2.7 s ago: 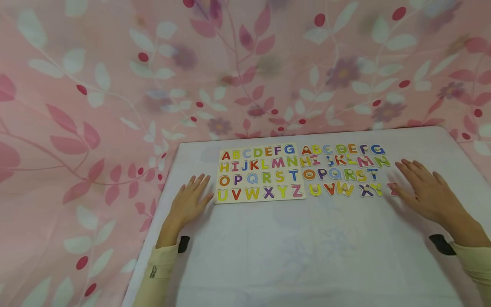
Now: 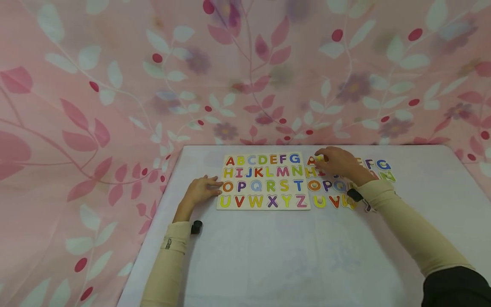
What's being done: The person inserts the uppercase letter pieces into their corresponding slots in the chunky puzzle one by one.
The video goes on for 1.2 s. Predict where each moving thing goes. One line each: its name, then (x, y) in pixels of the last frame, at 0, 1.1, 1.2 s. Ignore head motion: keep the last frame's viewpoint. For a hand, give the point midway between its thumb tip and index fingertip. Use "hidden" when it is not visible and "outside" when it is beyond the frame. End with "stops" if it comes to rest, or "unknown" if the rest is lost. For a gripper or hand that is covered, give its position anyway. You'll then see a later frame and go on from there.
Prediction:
red letter A piece: (311, 160) (295, 158) (288, 159)
right hand: (315, 161) (295, 159) (288, 159)

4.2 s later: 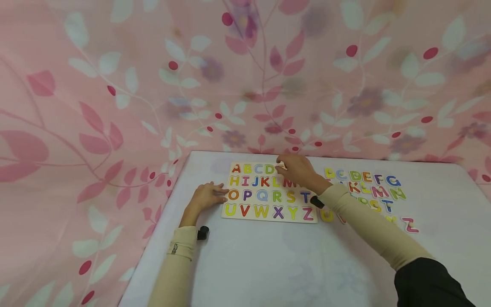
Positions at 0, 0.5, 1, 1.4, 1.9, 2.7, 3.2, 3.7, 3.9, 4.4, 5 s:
yellow letter B piece: (329, 173) (329, 172) (328, 172) (331, 170) (316, 169) (263, 167) (250, 167) stops
right hand: (275, 167) (304, 169) (323, 170) (329, 174) (314, 170) (262, 168) (248, 166) (245, 168) (245, 169) (249, 164) (274, 172)

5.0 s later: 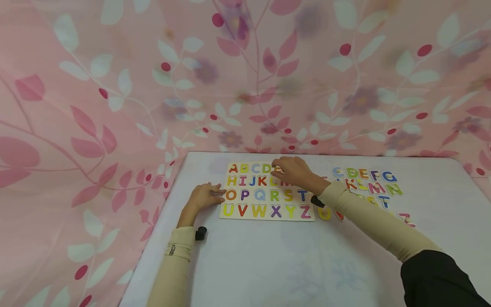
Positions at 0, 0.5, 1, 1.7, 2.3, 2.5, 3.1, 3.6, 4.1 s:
light blue letter C piece: (338, 172) hidden hidden (338, 170) (296, 167) (285, 167) (263, 167) (255, 168) (255, 168)
right hand: (271, 172) (302, 170) (328, 170) (335, 172) (297, 168) (283, 168) (262, 166) (253, 168) (254, 167)

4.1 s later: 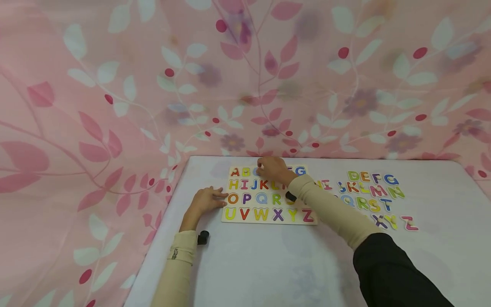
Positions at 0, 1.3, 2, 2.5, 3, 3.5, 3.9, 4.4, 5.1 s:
green letter D piece: (353, 177) hidden (354, 175) (340, 171) (311, 167) (284, 165) (271, 169) (266, 171) (268, 172)
right hand: (256, 171) (323, 171) (353, 176) (340, 171) (310, 168) (284, 165) (271, 168) (266, 172) (275, 170)

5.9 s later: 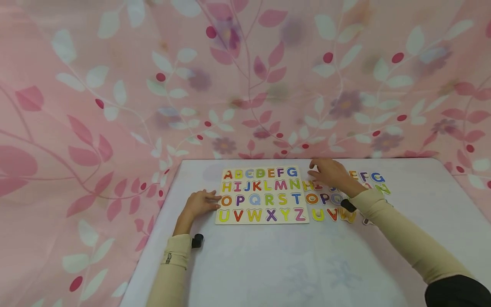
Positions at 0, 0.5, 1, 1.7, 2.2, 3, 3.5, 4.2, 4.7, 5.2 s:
orange letter E piece: (353, 175) (353, 174) (354, 174) (349, 173) (315, 171) (274, 170) (270, 172) stops
right hand: (309, 172) (336, 174) (349, 176) (349, 175) (314, 172) (273, 171) (269, 173) (289, 170) (326, 171) (358, 174)

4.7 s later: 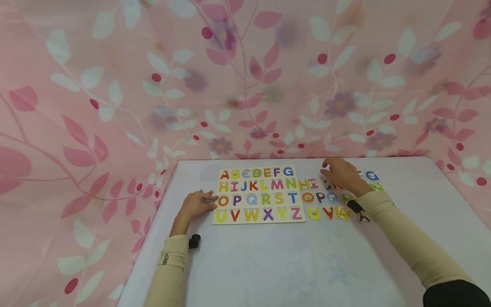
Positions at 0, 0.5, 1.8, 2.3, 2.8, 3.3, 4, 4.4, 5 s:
purple letter F piece: (360, 175) (357, 171) (298, 165) (280, 168) (276, 170) stops
right hand: (322, 170) (353, 173) (297, 167) (278, 169) (274, 171) (277, 168) (313, 169) (335, 172) (366, 178)

